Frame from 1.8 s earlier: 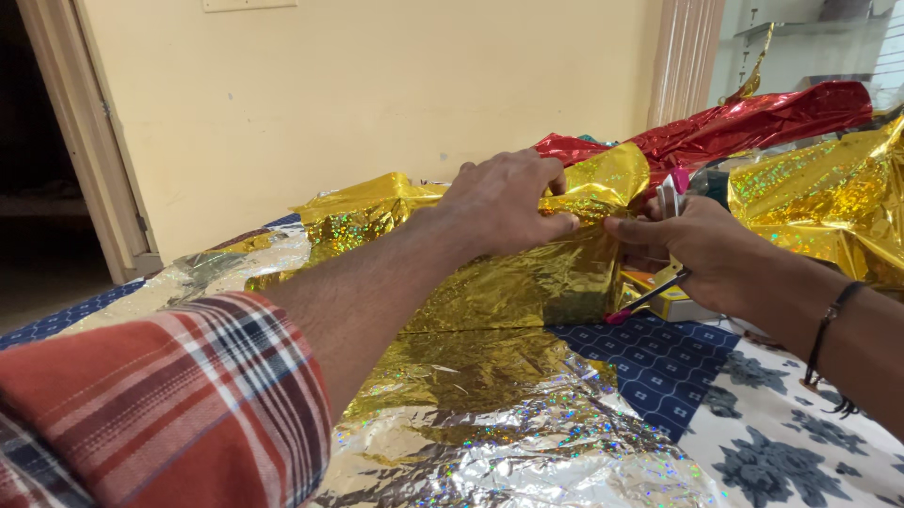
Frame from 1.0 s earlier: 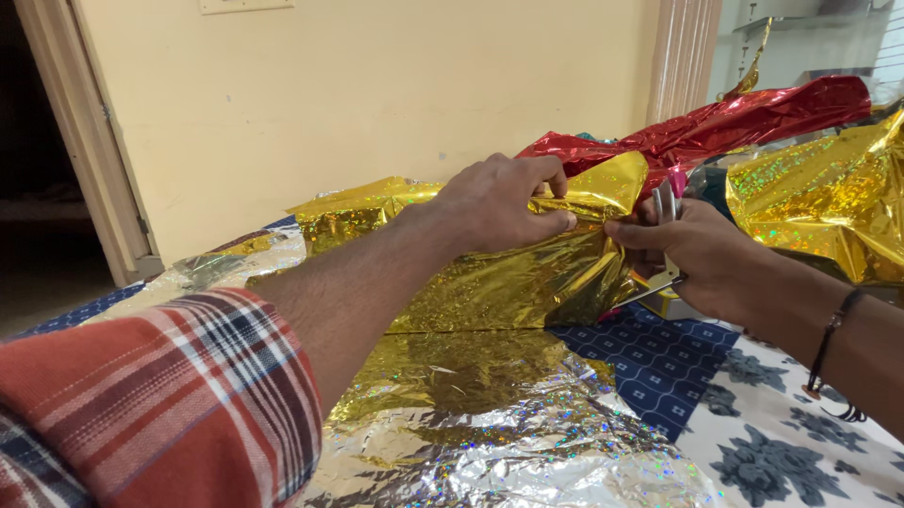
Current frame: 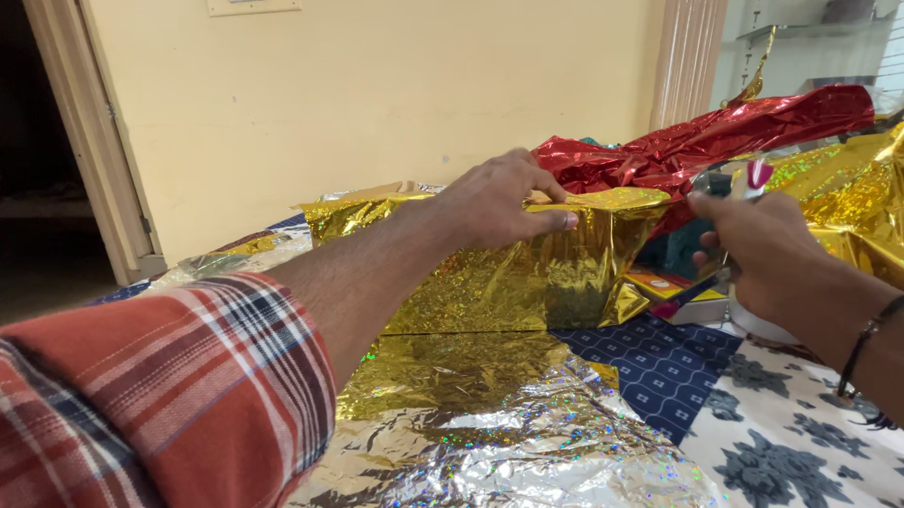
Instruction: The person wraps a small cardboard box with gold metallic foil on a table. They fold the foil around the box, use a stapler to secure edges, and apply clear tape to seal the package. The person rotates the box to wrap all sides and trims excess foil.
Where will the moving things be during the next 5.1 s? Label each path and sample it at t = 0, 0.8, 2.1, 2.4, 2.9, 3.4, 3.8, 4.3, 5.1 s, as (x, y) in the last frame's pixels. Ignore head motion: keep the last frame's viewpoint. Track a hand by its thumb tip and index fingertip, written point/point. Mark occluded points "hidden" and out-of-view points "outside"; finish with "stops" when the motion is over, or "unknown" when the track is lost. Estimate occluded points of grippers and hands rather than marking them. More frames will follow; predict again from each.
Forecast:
gold metallic foil sheet: (480, 317) (477, 321) (483, 322) (480, 321) (478, 319) (479, 320) (482, 318) (481, 318) (515, 321)
pink-tipped metal stapler: (723, 254) (599, 258) (637, 264) (639, 266) (634, 265) (618, 269) (606, 249) (703, 287) (692, 338)
left hand: (572, 226)/(558, 209) (559, 210)/(560, 211) (562, 231)/(544, 184) (565, 229)/(545, 189) (564, 225)/(542, 197) (562, 227)/(538, 209) (558, 219)/(544, 183) (543, 210)/(540, 173) (631, 225)/(620, 193)
right hand: (696, 201)/(703, 211) (588, 201)/(597, 200) (554, 235)/(551, 189) (552, 233)/(545, 193) (552, 233)/(542, 193) (555, 234)/(550, 206) (567, 208)/(552, 186) (690, 234)/(691, 204) (698, 339)/(724, 289)

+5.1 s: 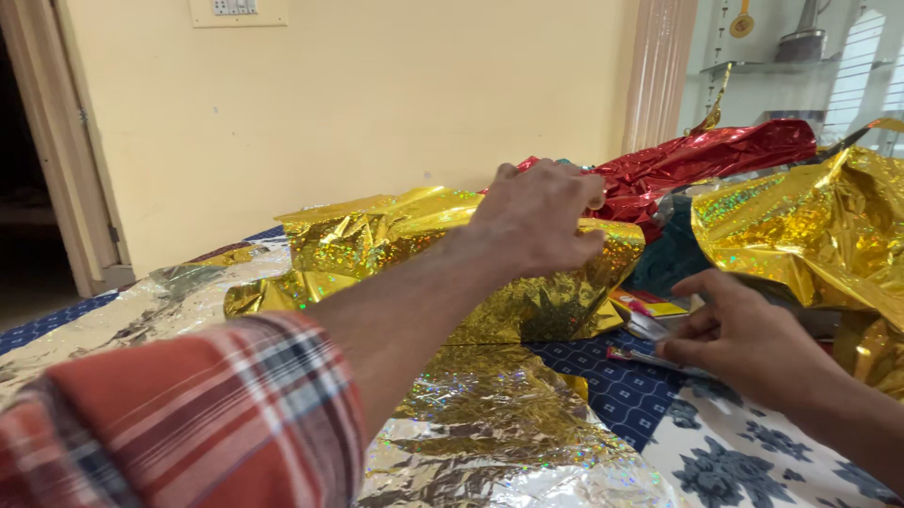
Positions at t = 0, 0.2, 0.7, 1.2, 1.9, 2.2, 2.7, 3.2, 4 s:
gold metallic foil sheet: (487, 332) (499, 332) (482, 326) (446, 322) (465, 317) (473, 327) (455, 323) (452, 326) (436, 328)
small cardboard box: (452, 271) (451, 271) (442, 265) (454, 276) (467, 280) (482, 292) (469, 295) stops
pink-tipped metal stapler: (650, 346) (647, 340) (672, 337) (688, 393) stops
left hand: (595, 240)/(586, 210) (597, 260)/(586, 237) (580, 243)/(570, 239) (525, 169)/(517, 159) (475, 189)/(461, 203) (494, 194)/(478, 218) (301, 76)/(296, 85) (265, 219)/(276, 241) (373, 225)/(378, 195)
right hand: (660, 349)/(683, 302) (654, 367)/(682, 362) (676, 370)/(686, 346) (564, 228)/(576, 205) (601, 222)/(582, 238) (623, 215)/(604, 239) (562, 221)/(540, 251) (563, 218)/(545, 252) (587, 270)/(589, 260)

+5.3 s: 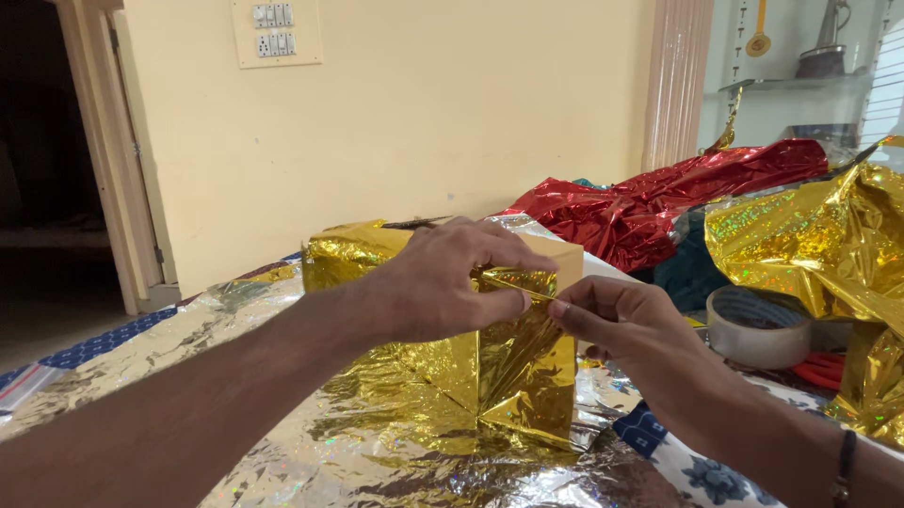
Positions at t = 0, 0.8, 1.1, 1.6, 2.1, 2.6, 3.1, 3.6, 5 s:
gold metallic foil sheet: (445, 364) (452, 367) (451, 368) (458, 364) (450, 340) (444, 336) (416, 330) (406, 327) (417, 315)
small cardboard box: (487, 303) (493, 304) (493, 306) (500, 302) (491, 293) (492, 290) (490, 282) stops
pink-tipped metal stapler: (678, 376) (678, 376) (678, 376) (678, 376) (676, 391) (624, 303) (468, 342) (452, 333) (455, 323)
left hand: (520, 307)/(543, 270) (519, 289)/(542, 216) (532, 299)/(541, 213) (528, 298)/(540, 224) (493, 279)/(511, 220) (494, 275)/(510, 222) (492, 274)/(508, 236) stops
right hand: (557, 307)/(549, 331) (554, 301)/(558, 311) (543, 296)/(557, 311) (583, 304)/(594, 312) (679, 415)/(675, 382) (643, 271)/(621, 294) (499, 301)/(476, 314) (491, 293)/(466, 309) (515, 283)/(514, 286)

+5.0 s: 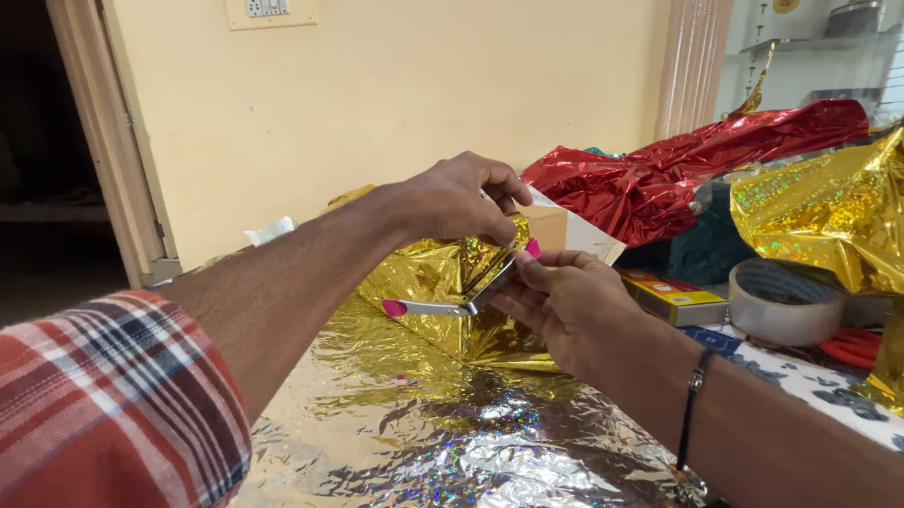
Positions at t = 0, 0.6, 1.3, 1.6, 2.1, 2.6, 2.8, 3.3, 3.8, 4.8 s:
gold metallic foil sheet: (424, 289) (426, 296) (427, 292) (423, 292) (430, 296) (430, 296) (432, 297) (427, 293) (429, 299) (421, 254)
small cardboard box: (501, 251) (503, 247) (497, 242) (500, 243) (508, 244) (508, 244) (510, 246) (505, 244) (507, 245) (525, 255)
pink-tipped metal stapler: (469, 299) (467, 308) (468, 313) (468, 315) (474, 317) (472, 316) (472, 316) (466, 314) (465, 336) (707, 261)
left hand: (510, 241)/(523, 207) (504, 244)/(510, 215) (476, 210)/(456, 215) (480, 212)/(467, 215) (480, 219)/(468, 221) (482, 220)/(470, 228) (485, 219)/(474, 223) (484, 220)/(474, 223) (486, 219)/(476, 224) (561, 339)/(537, 304)
right hand: (528, 255)/(527, 259) (521, 255)/(529, 247) (518, 258)/(525, 253) (525, 262)/(533, 257) (528, 264)/(542, 251) (524, 263)/(533, 261) (522, 262)/(532, 261) (518, 260)/(528, 260) (528, 282)/(540, 273) (794, 253)/(777, 264)

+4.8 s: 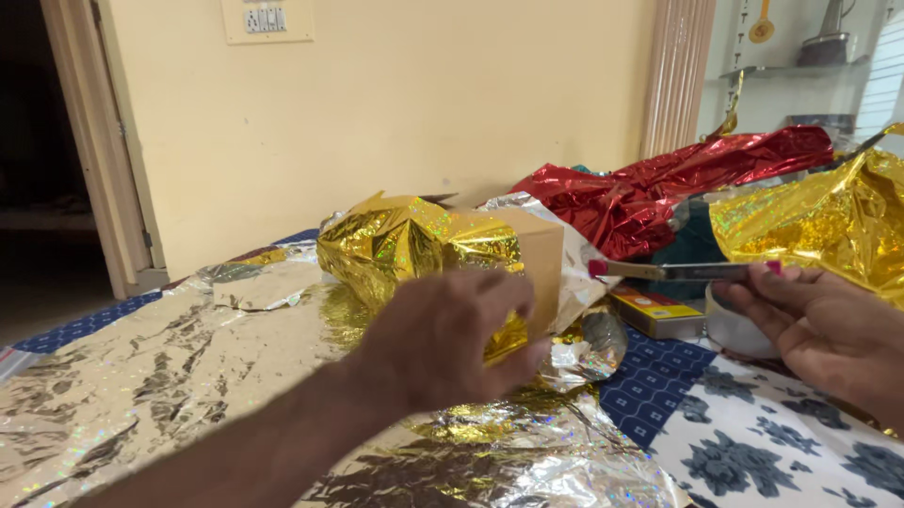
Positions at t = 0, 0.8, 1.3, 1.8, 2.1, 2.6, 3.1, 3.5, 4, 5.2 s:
gold metallic foil sheet: (403, 261) (411, 278) (418, 282) (414, 281) (416, 279) (418, 277) (414, 276) (416, 276) (418, 270) (440, 303)
pink-tipped metal stapler: (678, 271) (653, 325) (666, 341) stops
left hand: (536, 343)/(514, 309) (485, 370)/(485, 365) (495, 364)/(491, 360) (492, 374)/(490, 365) (493, 371)/(491, 363) (493, 357)/(500, 334) (501, 353)/(504, 339) (510, 341)/(503, 343) (502, 331)/(500, 330) (499, 222)/(473, 225)
right hand: (760, 264)/(744, 275) (706, 337)/(721, 330) (626, 292)/(640, 285) (561, 308)/(571, 319) (599, 258)/(606, 252) (561, 293)/(590, 251) (620, 205)/(630, 185) (622, 208)/(625, 195) (616, 208)/(615, 194) (528, 298)/(528, 295)

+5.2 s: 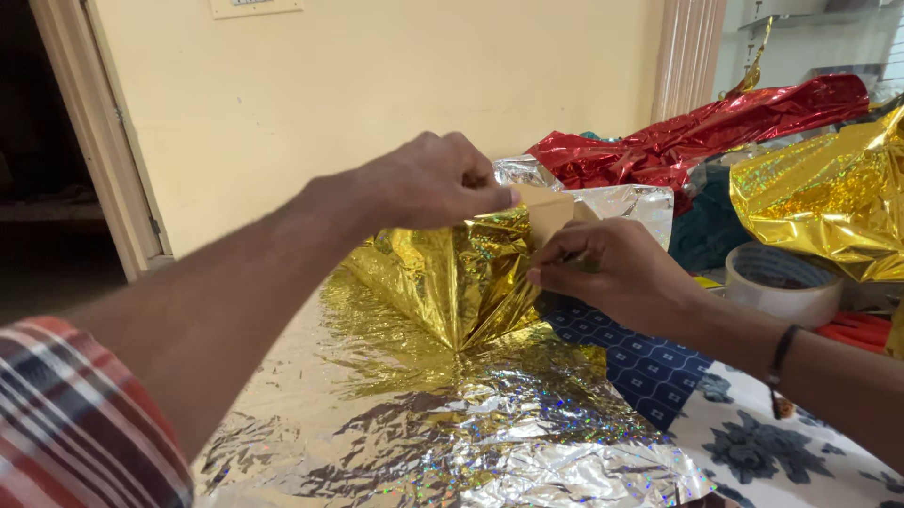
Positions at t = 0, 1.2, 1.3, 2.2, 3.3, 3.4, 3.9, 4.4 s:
gold metallic foil sheet: (445, 289) (461, 314) (457, 313) (455, 317) (463, 316) (462, 315) (450, 305) (458, 308)
small cardboard box: (508, 236) (503, 235) (506, 235) (511, 234) (470, 247) stops
left hand: (504, 201)/(477, 205) (506, 274)/(496, 196) (506, 273)/(494, 204) (503, 275)/(509, 176) (522, 253)/(511, 211) (519, 251)/(513, 212) (519, 232)/(501, 215) (513, 237)/(508, 206)
right hand: (537, 281)/(537, 277) (570, 220)/(591, 216) (622, 199)/(640, 185) (633, 203)/(643, 206) (542, 240)/(541, 236) (540, 237)/(534, 238) (551, 242)/(544, 218) (555, 247)/(564, 227)

